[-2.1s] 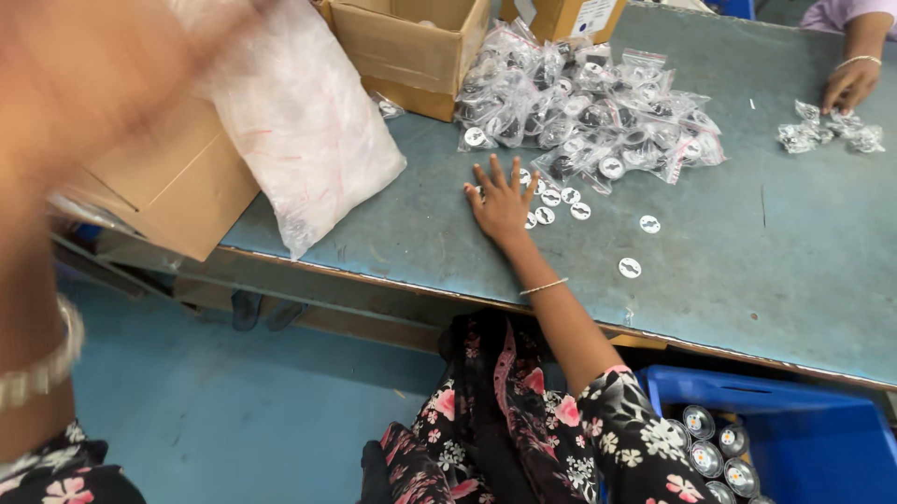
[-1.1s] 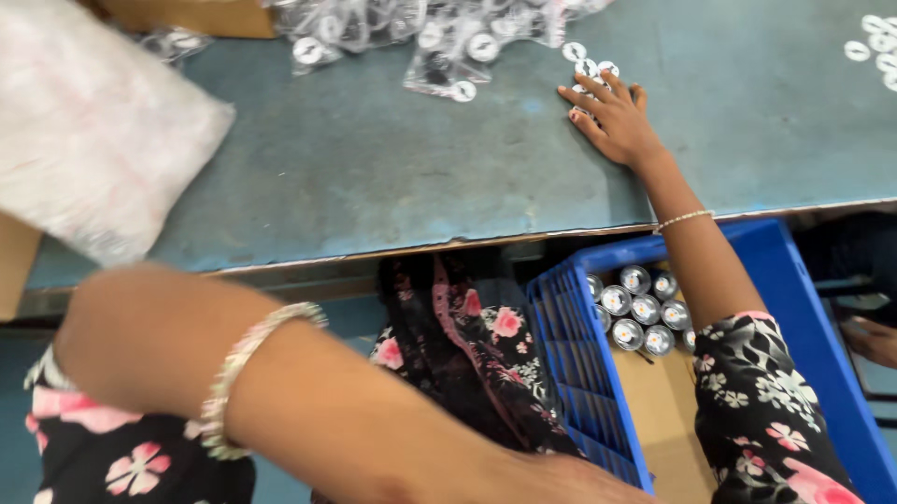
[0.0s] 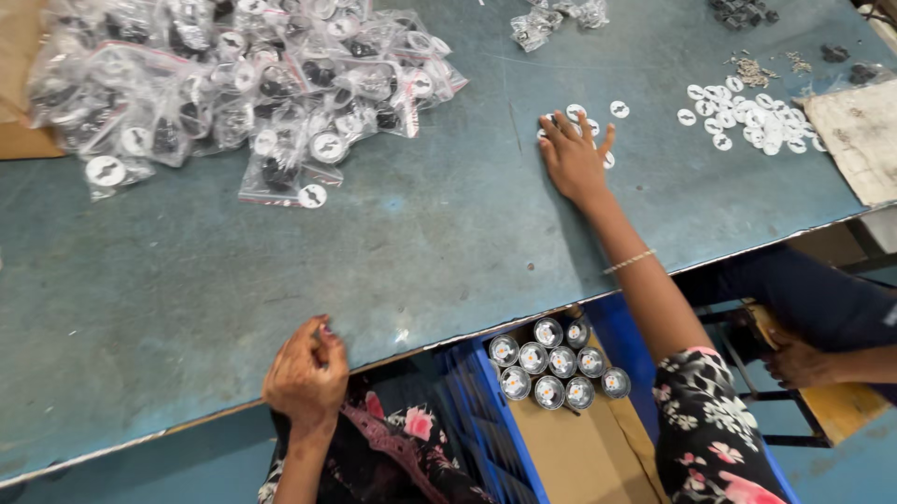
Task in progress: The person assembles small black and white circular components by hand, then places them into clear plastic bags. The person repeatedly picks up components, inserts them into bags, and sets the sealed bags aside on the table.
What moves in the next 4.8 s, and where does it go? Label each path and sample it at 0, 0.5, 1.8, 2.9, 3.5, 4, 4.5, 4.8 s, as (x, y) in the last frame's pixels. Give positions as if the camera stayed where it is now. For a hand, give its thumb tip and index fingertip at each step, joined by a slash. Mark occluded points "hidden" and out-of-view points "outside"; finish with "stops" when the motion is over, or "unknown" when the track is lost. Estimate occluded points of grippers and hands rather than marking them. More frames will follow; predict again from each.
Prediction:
bunch of white printed discs: (577, 132) (686, 105) hidden hidden hidden hidden hidden hidden
single white printed disc: (313, 196) (313, 196) (313, 196) (455, 228) hidden hidden hidden hidden
clear zip bag: hidden hidden hidden hidden hidden hidden (264, 217) (289, 231)
clear zip bag: hidden hidden hidden hidden hidden (369, 80) (370, 159) (370, 159)
left hand: (323, 330)/(321, 320) (320, 320)/(318, 311) (311, 345)/(305, 344) (176, 204)/(190, 192) (281, 257)/(282, 209) (250, 200)/(228, 166) (237, 224)/(239, 200) (280, 248)/(279, 205)
right hand: (543, 142)/(542, 120) (650, 105)/(652, 88) (338, 191)/(333, 166) (451, 242)/(458, 233) (349, 97)/(359, 55) (312, 110)/(322, 95) (287, 223)/(281, 182) (315, 243)/(322, 230)

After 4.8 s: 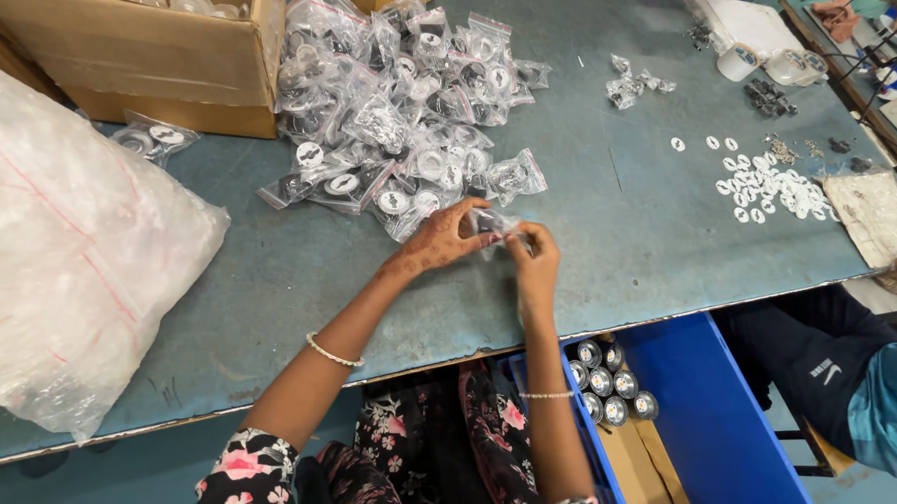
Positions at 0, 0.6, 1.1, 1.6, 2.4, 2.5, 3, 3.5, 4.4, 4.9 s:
clear zip bag: (491, 227) (506, 254) (500, 266) (512, 272) (490, 274) (485, 270) (509, 258) (521, 248) (583, 189) (473, 176)
left hand: (489, 239)/(485, 205) (505, 245)/(504, 247) (509, 256)/(506, 259) (517, 271)/(506, 274) (491, 268)/(485, 239) (477, 256)/(475, 233) (507, 259)/(517, 241) (497, 232)/(500, 226) (488, 207)/(496, 199) (466, 187)/(475, 172)
right hand: (509, 239)/(515, 229) (504, 258)/(514, 253) (518, 266)/(508, 272) (525, 261)/(507, 273) (505, 280)/(517, 285) (510, 283)/(521, 289) (515, 275)/(511, 285) (551, 272)/(517, 261) (625, 179)/(620, 177) (512, 178)/(501, 183)

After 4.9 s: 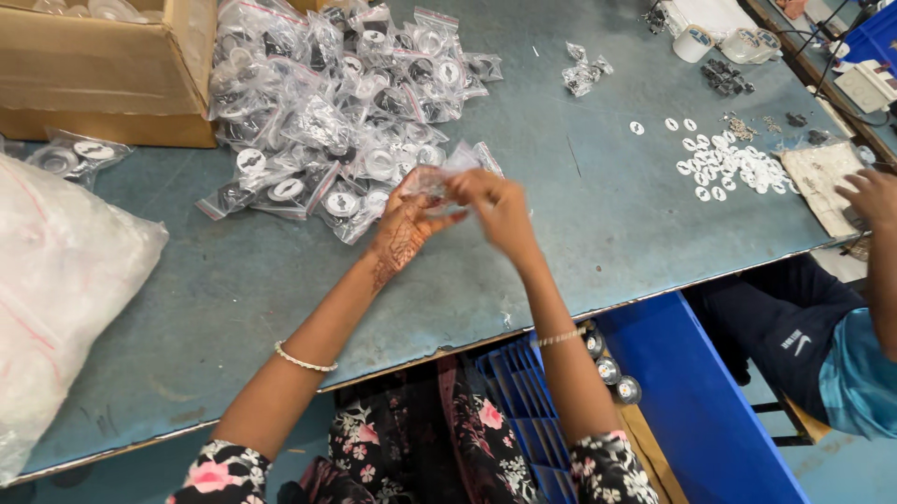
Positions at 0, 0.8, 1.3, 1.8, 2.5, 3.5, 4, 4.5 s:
clear zip bag: (432, 185) (409, 193) (406, 210) (393, 300) (427, 336) (430, 356) (410, 337) (478, 264)
clear zip bag: (474, 160) (452, 235) (450, 240) (440, 276) (451, 302) (451, 313) (430, 311) (518, 243)
left hand: (425, 197)/(434, 180) (444, 198)/(439, 184) (430, 227)/(430, 217) (425, 296)/(418, 286) (454, 328)/(447, 325) (446, 334)/(434, 323) (424, 309)/(420, 284) (495, 230)/(499, 224)
right hand: (471, 184)/(461, 190) (467, 203)/(461, 200) (453, 221)/(454, 212) (440, 303)/(434, 305) (473, 307)/(459, 312) (453, 319)/(446, 338) (458, 324)/(454, 340) (542, 264)/(526, 254)

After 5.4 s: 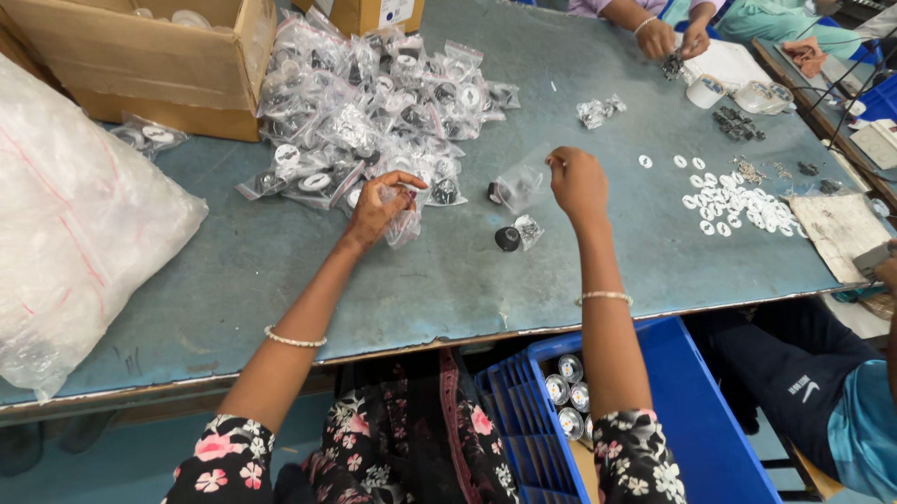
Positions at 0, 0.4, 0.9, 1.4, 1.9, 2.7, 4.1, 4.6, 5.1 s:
clear zip bag: (402, 220) (399, 217) (400, 223) (401, 224) (404, 227) (392, 221) (392, 246) (395, 309) (388, 334)
clear zip bag: (523, 181) (532, 185) (526, 178) (540, 161) (546, 172) (403, 183) hidden hidden hidden
clear zip bag: hidden hidden hidden hidden hidden hidden (452, 250) (397, 265) (396, 278)
left hand: (410, 199)/(422, 188) (405, 197)/(418, 186) (408, 202)/(420, 193) (413, 201)/(423, 195) (416, 201)/(426, 197) (404, 177)/(416, 162) (435, 238)/(429, 231) (415, 266)/(409, 267) (414, 290)/(406, 287)
right hand: (556, 161)/(550, 161) (561, 161)/(563, 156) (544, 177)/(552, 175) (558, 160)/(558, 148) (572, 169)/(568, 163) (394, 229)/(399, 209) (442, 281)/(440, 269) (419, 296)/(418, 279) (418, 295)/(407, 295)

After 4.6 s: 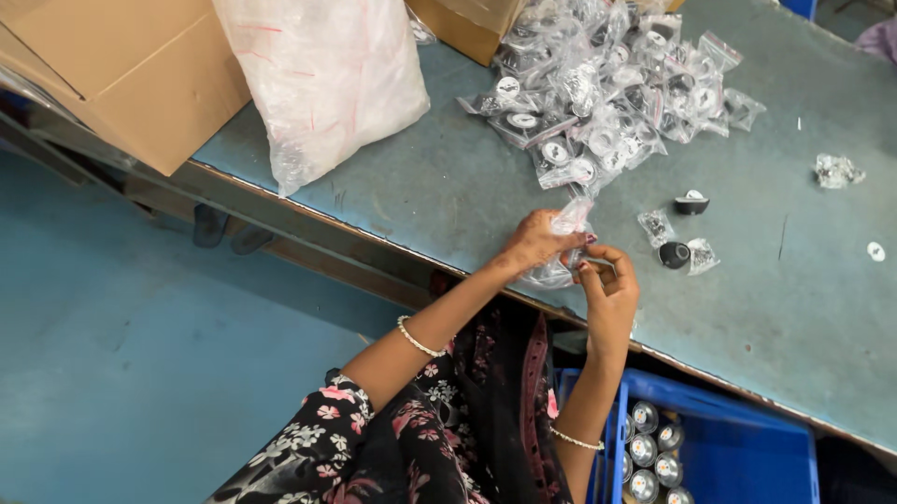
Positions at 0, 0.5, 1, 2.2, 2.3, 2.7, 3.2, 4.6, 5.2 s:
clear zip bag: (549, 269) (537, 285) (523, 291) (527, 264) (527, 268) (552, 289) (604, 267) (512, 248) (512, 246)
clear zip bag: (575, 231) (571, 241) (569, 254) (581, 242) (584, 242) (611, 265) (649, 239) (738, 201) (746, 185)
left hand: (590, 239)/(580, 239) (580, 259)/(571, 254) (573, 269)/(566, 267) (579, 245)/(591, 216) (578, 248)/(585, 227) (604, 276)/(608, 256) (652, 245)/(666, 222) (532, 224)/(540, 221) (542, 217)/(543, 211)
right hand: (584, 266)/(590, 251) (588, 264)/(576, 260) (593, 266)/(573, 276) (590, 274)/(589, 288) (592, 274)/(587, 289) (611, 270)/(580, 276) (656, 285)/(626, 273) (792, 199)/(789, 200) (805, 199)/(788, 194)

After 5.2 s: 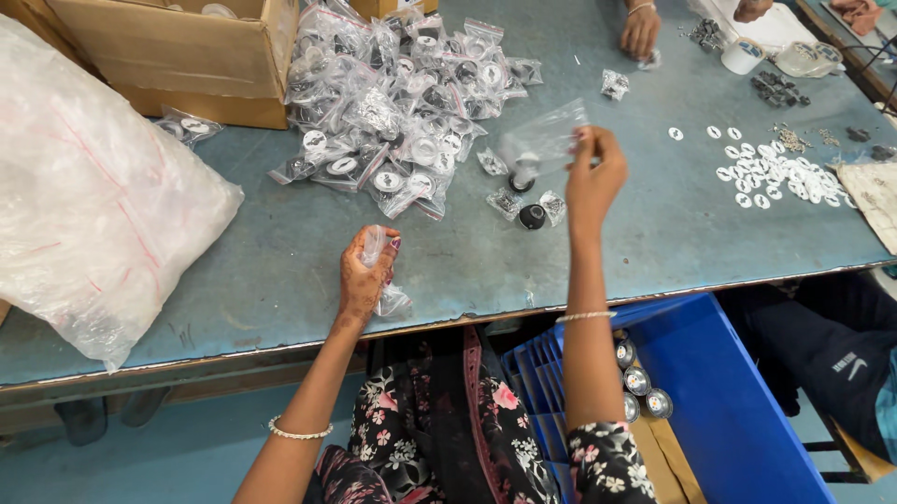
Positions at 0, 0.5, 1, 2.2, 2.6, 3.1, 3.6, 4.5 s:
clear zip bag: (385, 283) (381, 281) (380, 281) (380, 281) (381, 281) (378, 280) (368, 272) (372, 254)
clear zip bag: (544, 139) (413, 219) (410, 222) (407, 222) (400, 236) (395, 237) (380, 237) hidden
clear zip bag with parts: hidden hidden hidden hidden hidden hidden (414, 194) (482, 229)
black plastic cup: hidden hidden (555, 175) (571, 146) (581, 185) stops
left hand: (398, 244)/(397, 237) (389, 237)/(385, 244) (389, 237)/(386, 243) (390, 235)/(387, 243) (388, 237)/(386, 247) (379, 237)/(376, 236) (366, 248)/(368, 233) (312, 221)/(336, 188)
right hand: (588, 132)/(576, 133) (500, 161)/(522, 143) (551, 177)/(552, 168) (581, 143)/(580, 148) (593, 177)/(598, 179) (564, 194)/(563, 185) (426, 223)/(420, 181) (508, 232)/(507, 229)

